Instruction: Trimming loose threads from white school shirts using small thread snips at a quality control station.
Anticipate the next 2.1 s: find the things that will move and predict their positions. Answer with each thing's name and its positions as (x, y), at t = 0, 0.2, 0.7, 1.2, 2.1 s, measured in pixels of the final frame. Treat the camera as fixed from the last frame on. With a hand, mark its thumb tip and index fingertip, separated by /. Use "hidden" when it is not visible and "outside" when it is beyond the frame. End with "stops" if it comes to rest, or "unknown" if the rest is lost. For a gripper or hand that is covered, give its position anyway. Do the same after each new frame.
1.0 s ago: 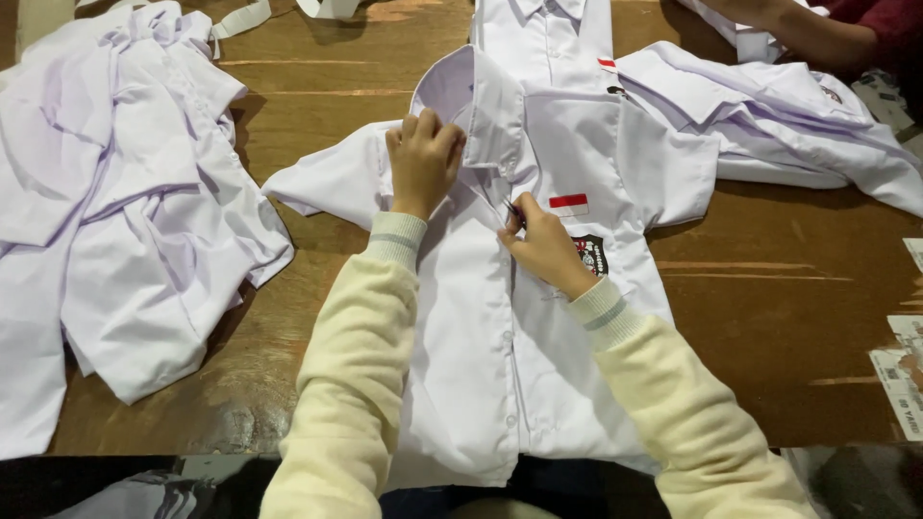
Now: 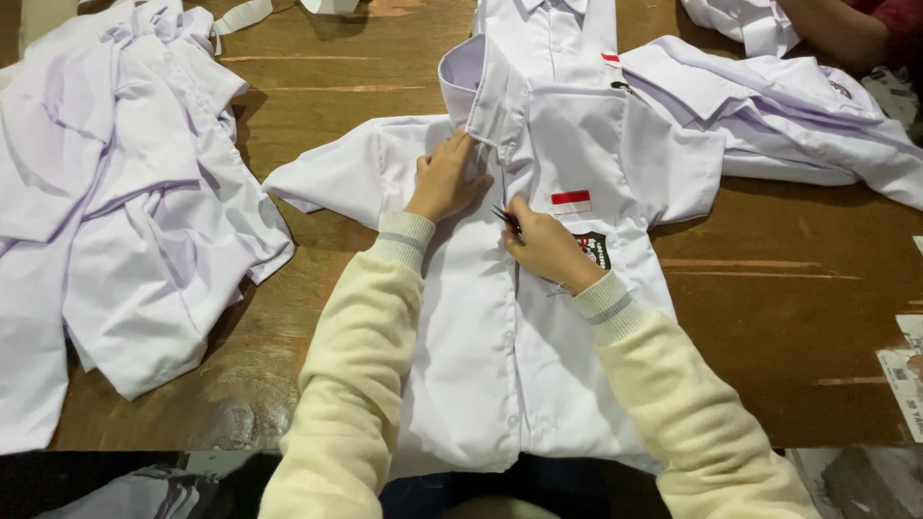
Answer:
small black and purple thread snips: (509, 222) (506, 225) (639, 215) (709, 279) (732, 305)
white short-sleeved school shirt with flag and crest: (511, 267) (511, 268) (516, 271) (516, 271) (521, 283)
left hand: (488, 181)/(480, 133) (489, 189)/(484, 141) (487, 184)/(486, 150) (423, 239)/(431, 221) (359, 374)/(347, 392)
right hand: (506, 239)/(509, 223) (505, 241)/(507, 226) (617, 235)/(644, 221) (694, 281)/(722, 271) (691, 349)/(697, 357)

